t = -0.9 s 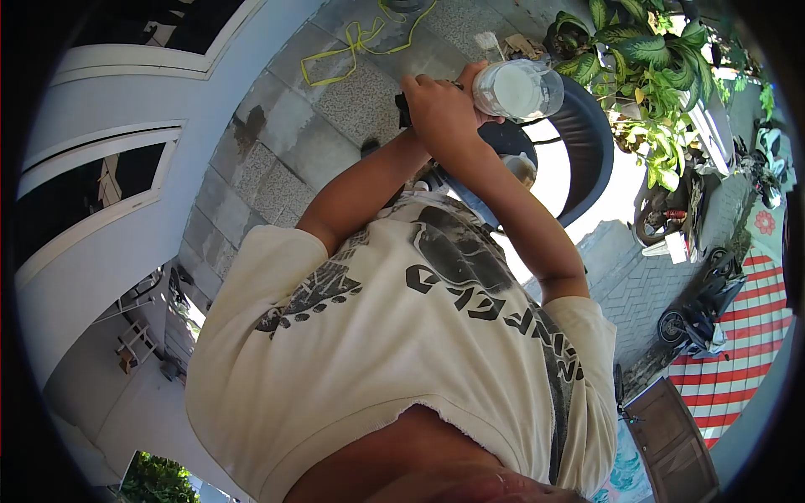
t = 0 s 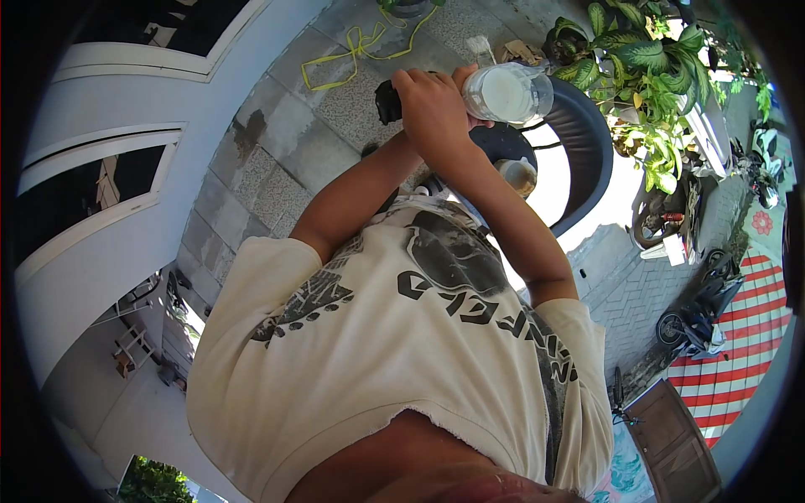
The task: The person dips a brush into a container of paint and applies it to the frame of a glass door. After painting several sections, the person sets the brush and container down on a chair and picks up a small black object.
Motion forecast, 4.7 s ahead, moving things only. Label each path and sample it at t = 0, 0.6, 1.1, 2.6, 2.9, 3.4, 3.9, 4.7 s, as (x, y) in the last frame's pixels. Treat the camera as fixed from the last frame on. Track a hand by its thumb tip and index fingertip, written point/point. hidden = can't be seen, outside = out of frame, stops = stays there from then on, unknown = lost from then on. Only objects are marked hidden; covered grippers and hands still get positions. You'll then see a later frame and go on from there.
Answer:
clear plastic container of white paint: (508, 94) (507, 99) (503, 102) (481, 117) (484, 119) (470, 116) (385, 106) (193, 148)
paintbrush with purple-tipped wooden handle: (483, 54) (485, 59) (484, 65) (519, 101) (521, 104) (504, 91) (394, 61) (193, 103)
small black cloth: (389, 102) (383, 123) (375, 124) (507, 190) (508, 187) (512, 189) hidden hidden
left hand: (467, 70)/(496, 80) (470, 69)/(499, 82) (473, 73)/(507, 91) (495, 101)/(518, 115) (498, 104)/(521, 119) (480, 93)/(509, 110) (373, 82)/(410, 81) (169, 157)/(184, 136)
right hand: (404, 93)/(403, 87) (397, 114)/(400, 108) (409, 132)/(404, 112) (508, 196)/(508, 199) (511, 199)/(516, 202) (531, 194)/(535, 198) (462, 107)/(454, 94) (211, 118)/(211, 122)

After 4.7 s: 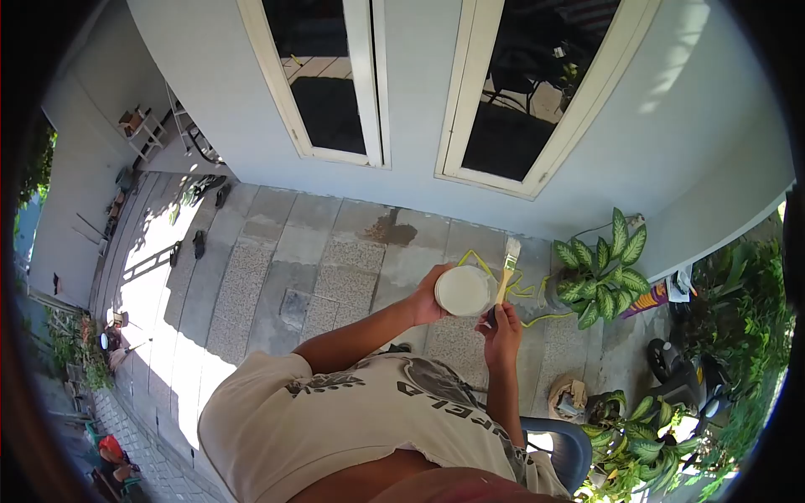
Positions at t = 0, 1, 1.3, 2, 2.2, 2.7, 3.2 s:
clear plastic container of white paint: (464, 290) (426, 195) (407, 173) (395, 142) (404, 133) (419, 120) (419, 116)
paintbrush with purple-tipped wooden handle: (506, 277) (524, 167) (489, 133) (443, 87) (450, 76) (418, 72) (422, 81)
left hand: (446, 262)/(469, 272) (404, 184)/(432, 182) (385, 161)/(410, 161) (372, 130)/(392, 129) (379, 121)/(399, 123) (398, 109)/(419, 110) (401, 106)/(422, 106)
right hand: (500, 305)/(494, 303) (545, 171)/(542, 169) (503, 132)/(502, 131) (461, 80)/(464, 78) (471, 64)/(469, 65) (420, 69)/(422, 65) (421, 81)/(424, 76)

